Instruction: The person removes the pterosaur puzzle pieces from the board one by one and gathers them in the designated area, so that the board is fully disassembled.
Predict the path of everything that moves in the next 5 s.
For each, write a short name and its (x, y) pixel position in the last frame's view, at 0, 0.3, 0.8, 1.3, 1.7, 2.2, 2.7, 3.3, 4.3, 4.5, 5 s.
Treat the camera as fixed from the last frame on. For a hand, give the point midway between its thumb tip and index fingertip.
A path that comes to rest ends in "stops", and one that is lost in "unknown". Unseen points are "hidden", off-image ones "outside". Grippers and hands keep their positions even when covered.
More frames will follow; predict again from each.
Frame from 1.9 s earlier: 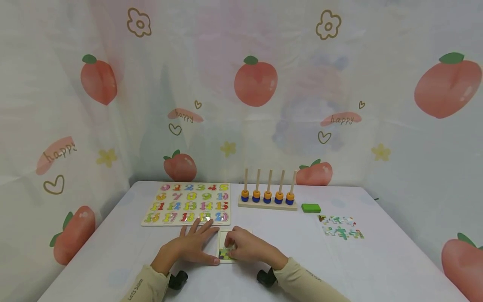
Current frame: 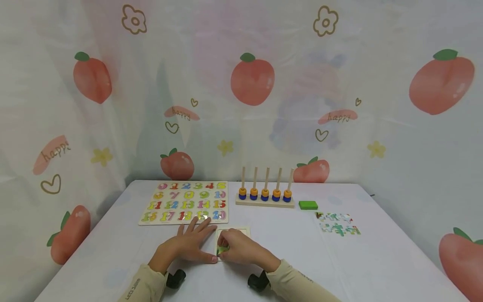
olive-green and dark corner puzzle piece: (221, 250) (221, 249) (221, 250) (229, 242) (241, 241) (256, 236) (272, 233) (288, 232) (321, 233) (329, 234) (332, 237)
right hand: (228, 251) (229, 250) (228, 246) (236, 236) (248, 233) (264, 228) (278, 226) (295, 227) (328, 228) (336, 228) (338, 231)

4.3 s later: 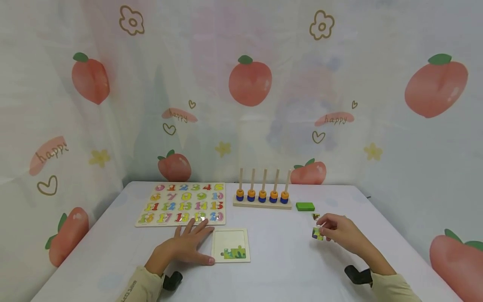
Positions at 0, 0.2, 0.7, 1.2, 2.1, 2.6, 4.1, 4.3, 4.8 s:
olive-green and dark corner puzzle piece: (318, 234) (326, 234) (328, 238) (328, 240) (327, 240) hidden (328, 239) stops
right hand: (325, 228) (333, 229) (335, 231) (333, 233) (333, 231) (301, 220) (241, 243) (239, 248) (238, 251)

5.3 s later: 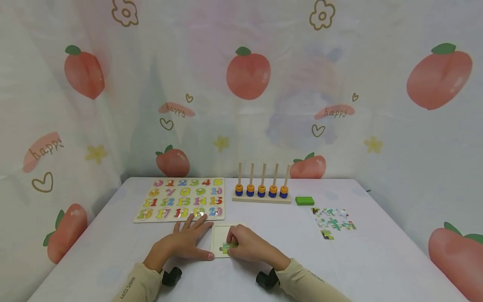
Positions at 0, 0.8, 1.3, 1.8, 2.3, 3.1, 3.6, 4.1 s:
light green and teal edge puzzle piece: (227, 248) (227, 245) (242, 236) (263, 229) (285, 223) (309, 218) (324, 220) (338, 223)
right hand: (237, 248) (237, 240) (253, 231) (272, 225) (295, 220) (321, 217) (336, 216) (350, 217)

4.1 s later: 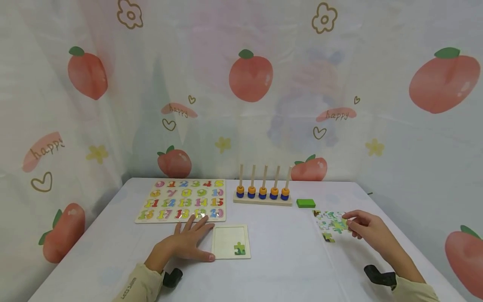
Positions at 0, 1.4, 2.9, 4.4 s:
light green and teal edge puzzle piece: (340, 226) (342, 236) (340, 237) hidden
right hand: (352, 220) (354, 231) (353, 227) (311, 222)

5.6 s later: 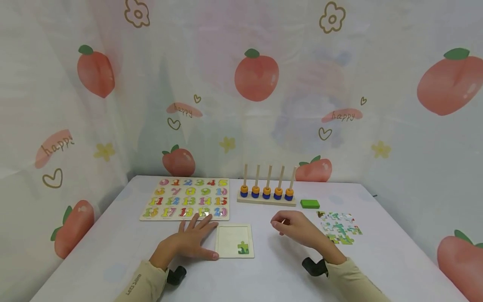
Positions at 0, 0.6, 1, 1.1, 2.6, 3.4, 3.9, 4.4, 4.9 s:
green leafy corner puzzle piece: (243, 248) (243, 248) (242, 249) (242, 249) (251, 241) (280, 218) (298, 211) (318, 209) (330, 210)
right hand: (279, 225) (259, 237) (251, 247) (250, 247) (260, 233) (289, 214) (307, 206) (325, 204) (337, 205)

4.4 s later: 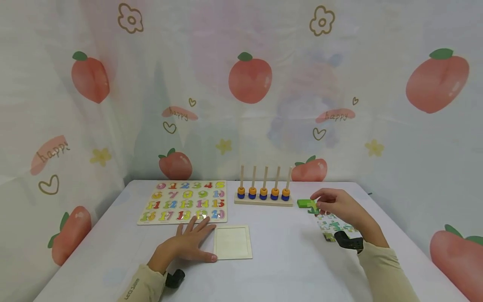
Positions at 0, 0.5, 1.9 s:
green leafy corner puzzle piece: (313, 207) (325, 208) (351, 223)
right hand: (320, 202) (332, 203) (360, 217)

